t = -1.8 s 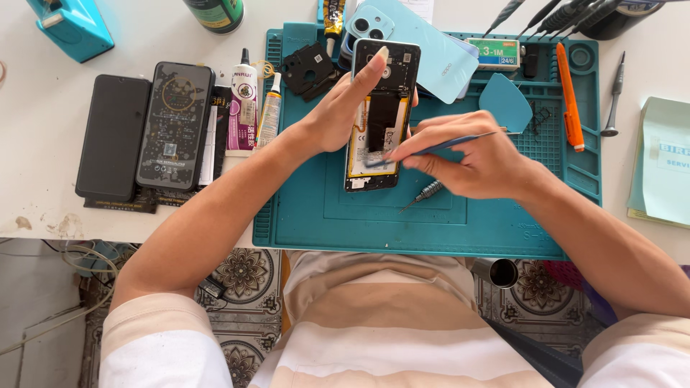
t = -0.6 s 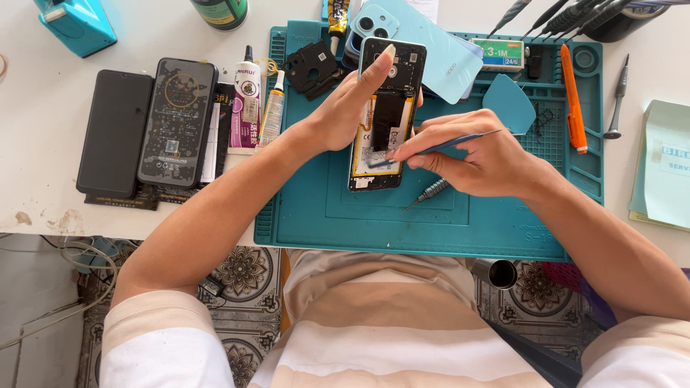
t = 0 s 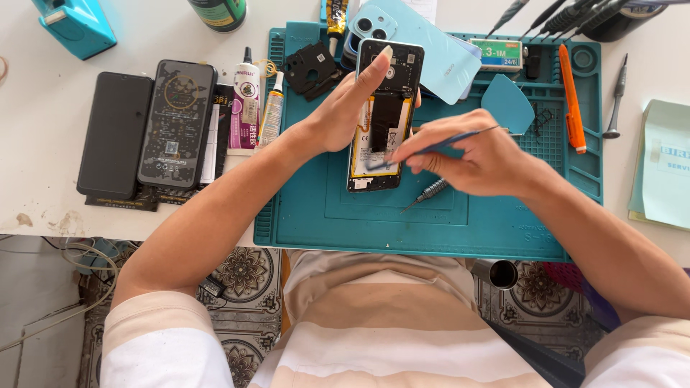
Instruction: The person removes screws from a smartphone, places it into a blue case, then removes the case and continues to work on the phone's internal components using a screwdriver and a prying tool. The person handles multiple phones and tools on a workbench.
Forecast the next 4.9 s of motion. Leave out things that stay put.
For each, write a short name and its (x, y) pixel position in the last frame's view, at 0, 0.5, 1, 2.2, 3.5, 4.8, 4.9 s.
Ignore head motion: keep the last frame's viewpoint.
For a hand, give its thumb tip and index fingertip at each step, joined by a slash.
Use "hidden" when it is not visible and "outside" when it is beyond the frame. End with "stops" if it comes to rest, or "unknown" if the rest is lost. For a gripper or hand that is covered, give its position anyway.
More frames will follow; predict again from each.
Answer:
opened smartphone with exposed battery: (385, 115) (385, 116) (387, 116) (389, 116) (388, 120) (399, 110) (401, 109)
thin blue-handled prying tool: (433, 148) (438, 142) (432, 150) (431, 152) (477, 67) (473, 113) (477, 113)
left hand: (378, 59)/(412, 98) (377, 57)/(413, 97) (381, 58)/(414, 97) (386, 61)/(415, 98) (389, 62)/(416, 97) (405, 52)/(426, 91) (406, 49)/(428, 91)
right hand: (413, 166)/(395, 158) (420, 161)/(404, 156) (413, 166)/(397, 160) (414, 168)/(398, 160) (476, 82)/(482, 35) (452, 114)/(444, 99) (456, 109)/(449, 100)

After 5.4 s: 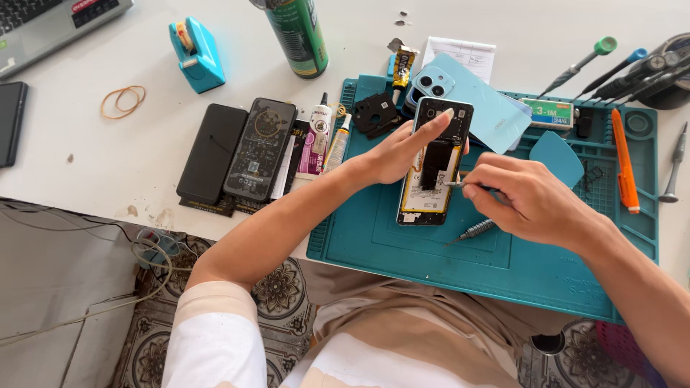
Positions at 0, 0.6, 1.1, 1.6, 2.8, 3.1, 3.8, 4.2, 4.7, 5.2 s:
thin blue-handled prying tool: (487, 189) (473, 212) (456, 213) (455, 216) stops
left hand: (444, 115)/(461, 147) (443, 121)/(460, 151) (444, 119)/(458, 151) (446, 120)/(459, 152) (447, 125)/(458, 155) stops
right hand: (471, 194)/(473, 191) (446, 213)/(461, 215) (429, 215)/(442, 214) (431, 216)/(448, 217) (433, 222)/(459, 220) (435, 223)/(452, 221) (435, 225)/(450, 223) stops

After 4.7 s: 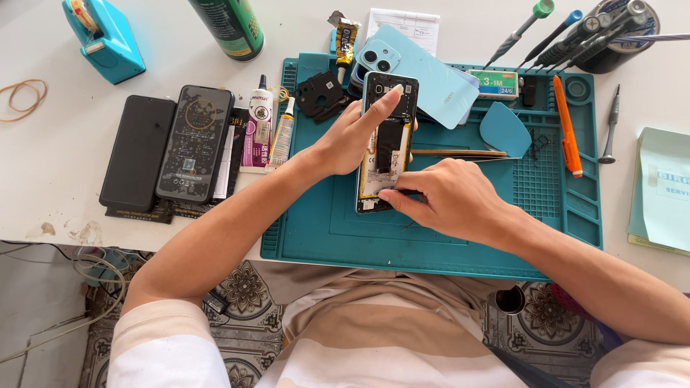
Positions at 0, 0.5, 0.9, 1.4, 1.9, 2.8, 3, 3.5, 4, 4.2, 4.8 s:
thin blue-handled prying tool: (410, 193) (410, 192) (406, 195) (393, 210) (386, 217) (398, 203) (429, 177) (444, 171) (451, 152) (453, 148) (451, 154)
right hand: (385, 199)/(398, 200) (384, 196)/(398, 197) (380, 200)/(396, 199) (388, 214)/(368, 191) (383, 218)/(377, 197) (394, 207)/(397, 193) (409, 186)/(416, 170) (420, 180)/(438, 176) (424, 160)/(442, 160) (426, 160)/(439, 156) (429, 163)/(448, 160)

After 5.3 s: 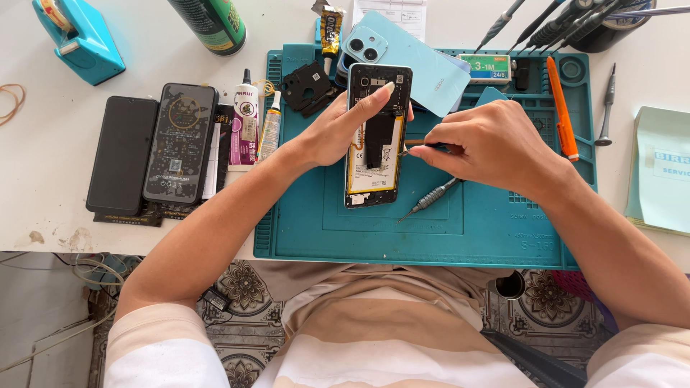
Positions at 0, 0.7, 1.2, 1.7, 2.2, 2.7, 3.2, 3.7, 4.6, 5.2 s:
opened smartphone with exposed battery: (376, 135) (379, 134) (375, 137) (375, 138) (370, 153) stops
thin blue-handled prying tool: (440, 147) (437, 164) (447, 147) (449, 149) (438, 156) (414, 154) (415, 154) (404, 165) (406, 161) (410, 158)
left hand: (384, 91)/(404, 117) (384, 91)/(404, 117) (382, 94)/(400, 120) (384, 92)/(401, 119) (385, 102)/(399, 136) (384, 103)/(394, 135) (385, 100)/(395, 133) (385, 102)/(394, 140) (388, 99)/(394, 136) (390, 98)/(391, 134)
right hand: (418, 155)/(440, 153) (413, 174)/(445, 170) (430, 163)/(437, 150) (435, 160)/(449, 152) (420, 161)/(421, 154) (414, 162)/(426, 156) (417, 162)/(425, 154) (410, 171)/(422, 163) stops

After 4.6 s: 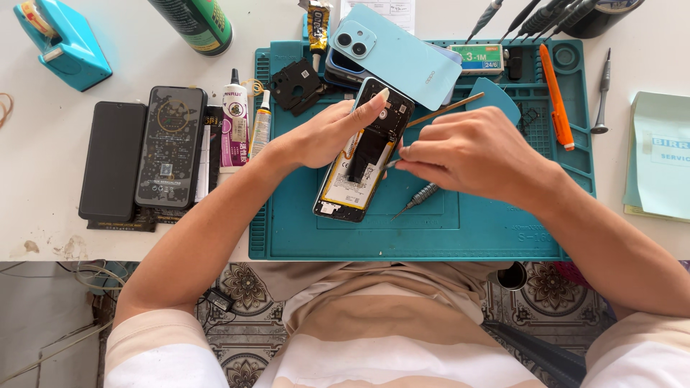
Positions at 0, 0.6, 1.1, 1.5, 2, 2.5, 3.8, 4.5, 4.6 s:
opened smartphone with exposed battery: (363, 150) (364, 150) (363, 148) (366, 139) (368, 133) (370, 138) stops
thin blue-handled prying tool: (399, 161) (403, 158) (397, 166) (411, 162) (392, 164) (458, 111) (424, 142) stops
left hand: (378, 99)/(387, 134) (380, 98)/(384, 133) (380, 97)/(392, 135) (372, 86)/(394, 124) (373, 84)/(394, 115) (384, 119)/(398, 122) (387, 97)/(401, 120) (385, 106)/(397, 118) (384, 102)/(399, 118)
right hand: (402, 167)/(416, 160) (403, 168)/(416, 159) (395, 174)/(410, 168) (387, 174)/(395, 162) (392, 168)/(385, 154) (429, 103)/(434, 94) (401, 146)/(422, 138) (397, 145)/(424, 138) (395, 146)/(430, 142)

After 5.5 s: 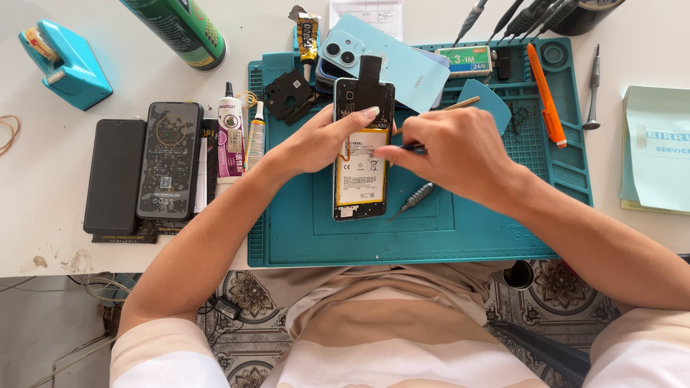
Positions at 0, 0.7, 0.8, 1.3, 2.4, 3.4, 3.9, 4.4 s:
right hand: (382, 157)/(416, 146) (386, 153)/(411, 147) (388, 155)/(416, 149) (388, 155)/(421, 150) (386, 158)/(421, 153) (381, 156)/(428, 155) stops

